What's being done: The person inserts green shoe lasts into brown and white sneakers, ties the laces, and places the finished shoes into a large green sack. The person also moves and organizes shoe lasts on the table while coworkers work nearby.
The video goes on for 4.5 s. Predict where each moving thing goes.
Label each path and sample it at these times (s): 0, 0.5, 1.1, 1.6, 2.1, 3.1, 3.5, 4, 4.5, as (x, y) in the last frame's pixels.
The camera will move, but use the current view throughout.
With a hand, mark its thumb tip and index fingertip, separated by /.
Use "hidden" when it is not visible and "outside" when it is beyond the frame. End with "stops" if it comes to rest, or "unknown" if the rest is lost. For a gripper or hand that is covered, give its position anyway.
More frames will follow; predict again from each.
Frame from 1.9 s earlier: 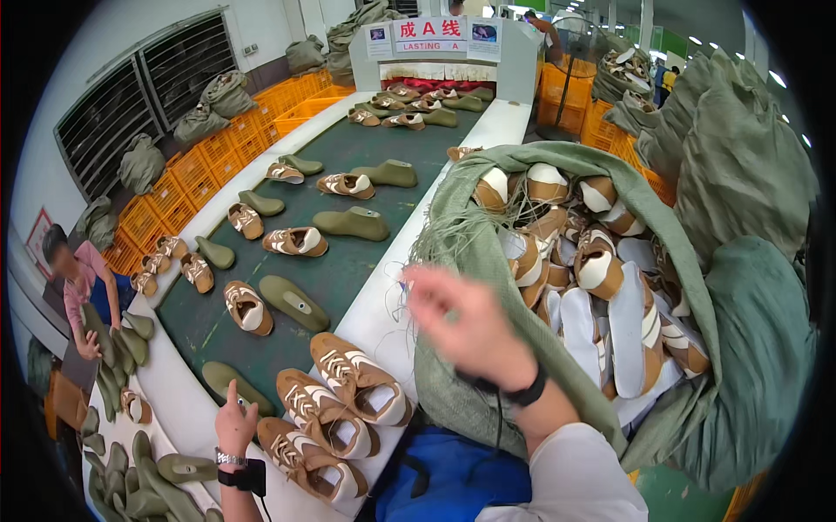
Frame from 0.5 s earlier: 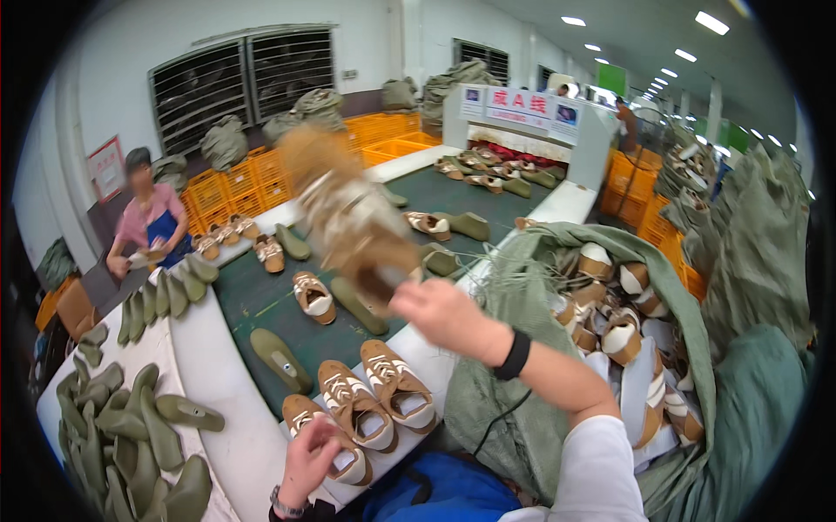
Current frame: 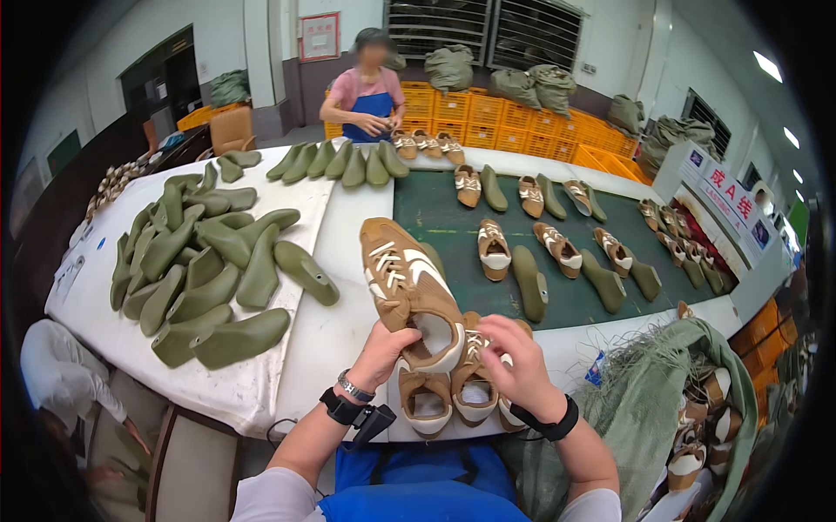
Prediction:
brown and white sneaker: (410, 290) (433, 311) (439, 309) (434, 351) (438, 346) (410, 296) (411, 244) (441, 244) (441, 244)
left hand: (418, 331)/(425, 305) (420, 351)/(401, 306) (423, 360)/(415, 341) (395, 338)/(395, 323) (408, 365)/(417, 364) (392, 386)/(381, 365) (407, 263)/(401, 259) (397, 286)/(399, 268) (395, 395)/(398, 360)
right hand: (478, 354)/(478, 327) (471, 328)/(469, 305) (447, 353)/(450, 336) (448, 383)/(442, 383) (450, 373)/(457, 355) (407, 394)/(401, 363) (524, 386)/(525, 371) (523, 396)/(538, 376) (511, 399)/(514, 378)

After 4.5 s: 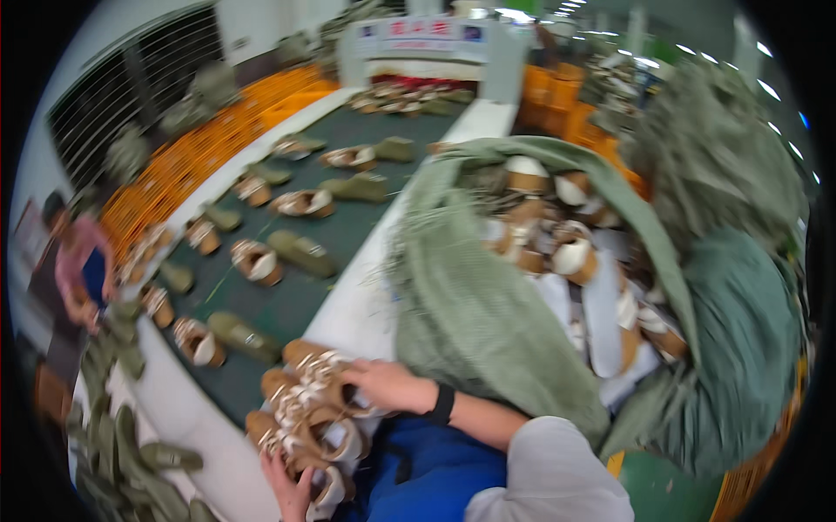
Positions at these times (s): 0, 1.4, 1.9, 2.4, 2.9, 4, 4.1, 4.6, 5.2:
brown and white sneaker: hidden (656, 328) (650, 276) (496, 222) (315, 392) (317, 380) stops
brown and white sneaker: hidden hidden hidden hidden hidden (600, 201) (571, 189) (296, 424) (182, 507)
left hand: (310, 471)/(278, 449) (295, 471)/(267, 449) (294, 473)/(267, 450) (304, 479)/(270, 458) (312, 482)/(287, 465) (294, 480)/(271, 460) (300, 477)/(274, 456) (250, 467)/(264, 472) (231, 504)/(250, 471)
right hand: (364, 389)/(345, 374) (386, 372)/(367, 361) (664, 295)/(670, 284) (542, 218)/(508, 217) (335, 362)/(332, 337) (642, 265)/(670, 210) (633, 266)/(661, 201) (344, 334)/(322, 335) (290, 497)/(261, 511)

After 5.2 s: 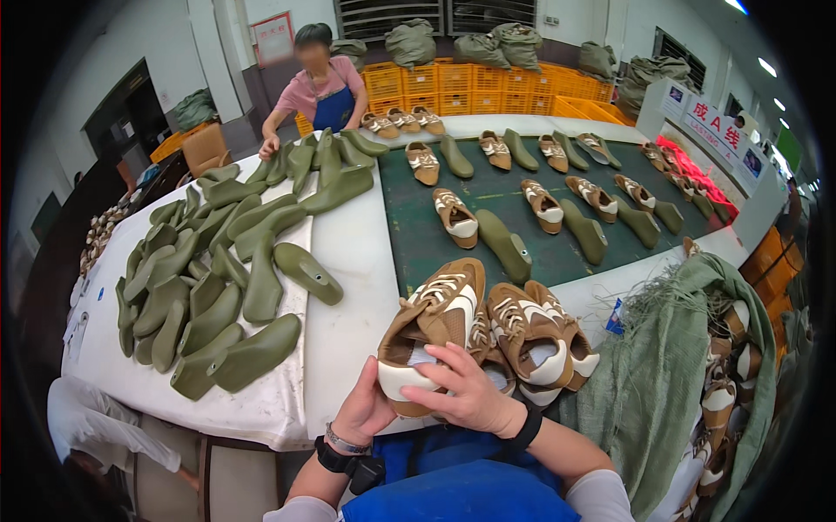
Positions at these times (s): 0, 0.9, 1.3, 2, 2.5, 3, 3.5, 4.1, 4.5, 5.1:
brown and white sneaker: (432, 329) (303, 146) (364, 131) (364, 131) (364, 131) (364, 131) (364, 131) (364, 131) (364, 131) hidden
brown and white sneaker: hidden hidden hidden hidden hidden hidden (697, 270) (425, 306) (353, 277) (324, 200)
green shoe last: (307, 273) (305, 278) (346, 276) (439, 257) stops
left hand: (371, 354)/(409, 345) (311, 265)/(291, 255) (347, 286)/(341, 267) (463, 263)/(463, 239) unknown
right hand: (435, 392)/(411, 383) (483, 389)/(477, 373) (485, 401)/(479, 384) (536, 397)/(537, 380) (690, 447)/(698, 432) (713, 398)/(730, 380) (670, 386)/(704, 368) (470, 344)/(467, 308) (499, 384)/(496, 362) (618, 407)/(622, 390)

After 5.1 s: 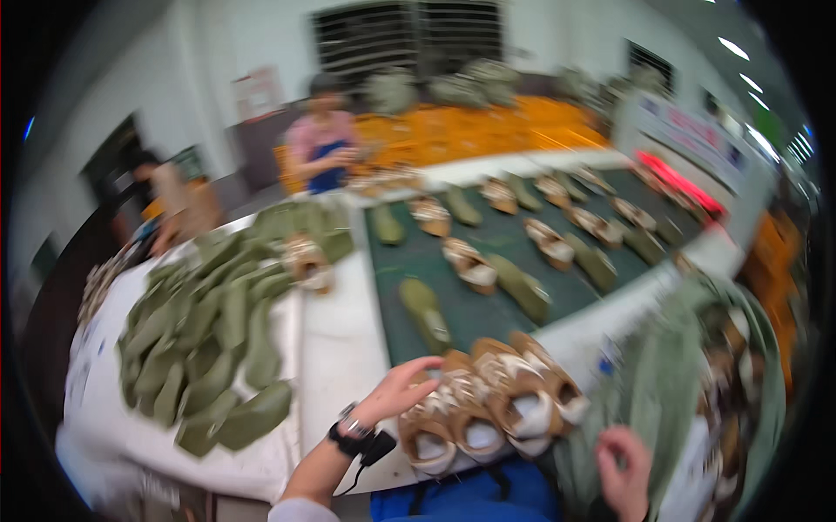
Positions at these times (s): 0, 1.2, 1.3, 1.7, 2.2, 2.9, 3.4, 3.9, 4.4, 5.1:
brown and white sneaker: (513, 388) (513, 388) (513, 388) (513, 388) (513, 388) (513, 388) (513, 388) (508, 382) (435, 390) (438, 414)
brown and white sneaker: hidden (667, 358) (580, 372) (384, 343) (280, 250) stops
green shoe last: (253, 415) (253, 415) (253, 415) (253, 415) (253, 415) (260, 412) (271, 444) (315, 418) (338, 408) (338, 408)
left hand: (431, 386)/(434, 365) (510, 474)/(500, 401) (497, 470)/(471, 385) (334, 398)/(311, 364) (337, 313)/(325, 293) (260, 427)/(238, 411) (269, 468)/(254, 446) (311, 440)/(292, 422) (428, 418)/(411, 394) (445, 440)/(437, 423)
right hand: (605, 452)/(608, 436) (739, 341)/(739, 325) (671, 345)/(671, 325) (553, 385)/(552, 365) (566, 411)/(559, 403) (560, 420)/(556, 412) (547, 422)/(549, 409) (521, 440)/(534, 411) (463, 466)/(469, 448) (471, 435)/(452, 423)

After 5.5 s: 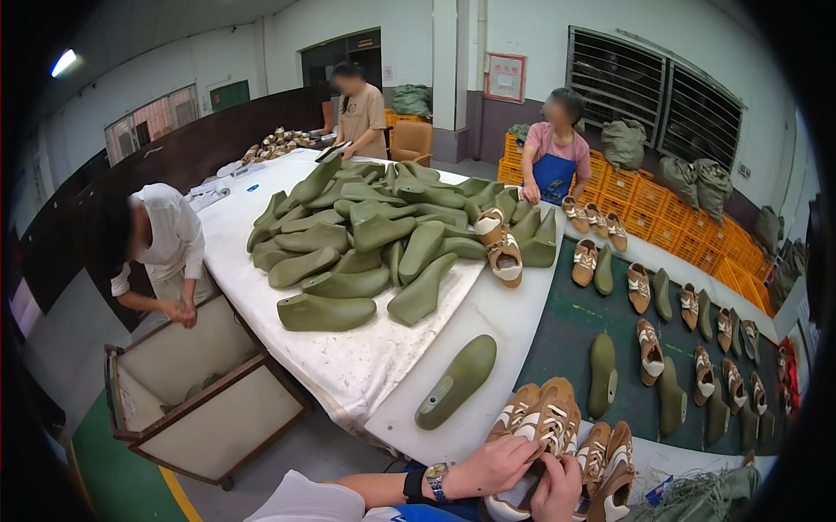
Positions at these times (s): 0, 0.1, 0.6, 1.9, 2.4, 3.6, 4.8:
brown and white sneaker: (545, 437) (544, 440) (548, 444) (568, 395) (592, 323) (616, 334) (616, 334)
green shoe last: (457, 381) (457, 381) (457, 381) (457, 381) hidden (541, 344) (560, 362)
left hand: (531, 462)/(538, 445) (532, 462)/(540, 442) (523, 460)/(544, 452) (513, 463)/(517, 434) (575, 348)/(571, 332) (537, 348)/(550, 326) (537, 394)/(563, 380)
right hand: (549, 473)/(544, 458) (548, 475)/(542, 463) (549, 472)/(546, 467) (530, 467)/(544, 450) (579, 489)/(587, 477) (549, 504)/(555, 492) unknown

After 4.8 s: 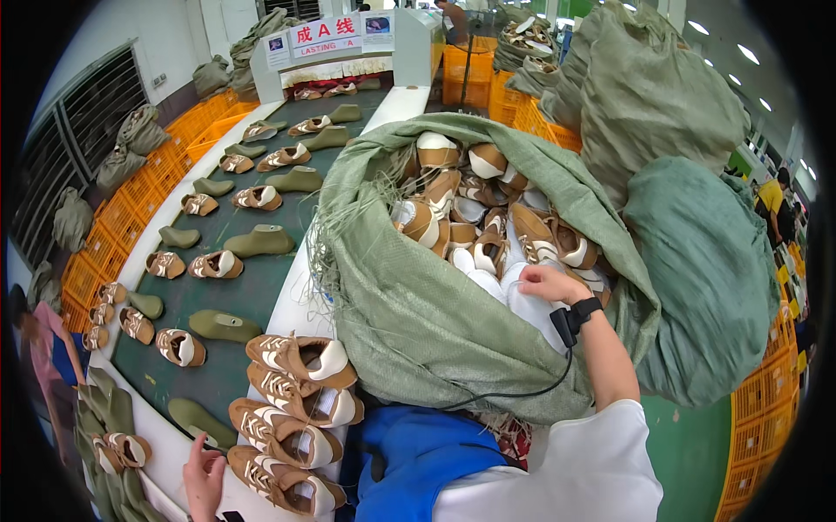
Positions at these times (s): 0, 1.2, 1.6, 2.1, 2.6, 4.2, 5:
brown and white sneaker: (536, 303) (206, 434) (207, 445) (215, 461) (217, 459) (164, 409) (166, 400)
left hand: (220, 463)/(203, 435) (282, 475)/(243, 472) (249, 475)/(218, 473) (247, 477)/(235, 475) (252, 483)/(229, 464) (187, 418)/(171, 419) (217, 462)/(202, 432)
right hand: (520, 292)/(524, 290) (246, 427)/(221, 376) (260, 453)/(225, 395) (262, 466)/(237, 464) (264, 455)/(250, 463) (301, 406)/(289, 404) (537, 288)/(541, 279)

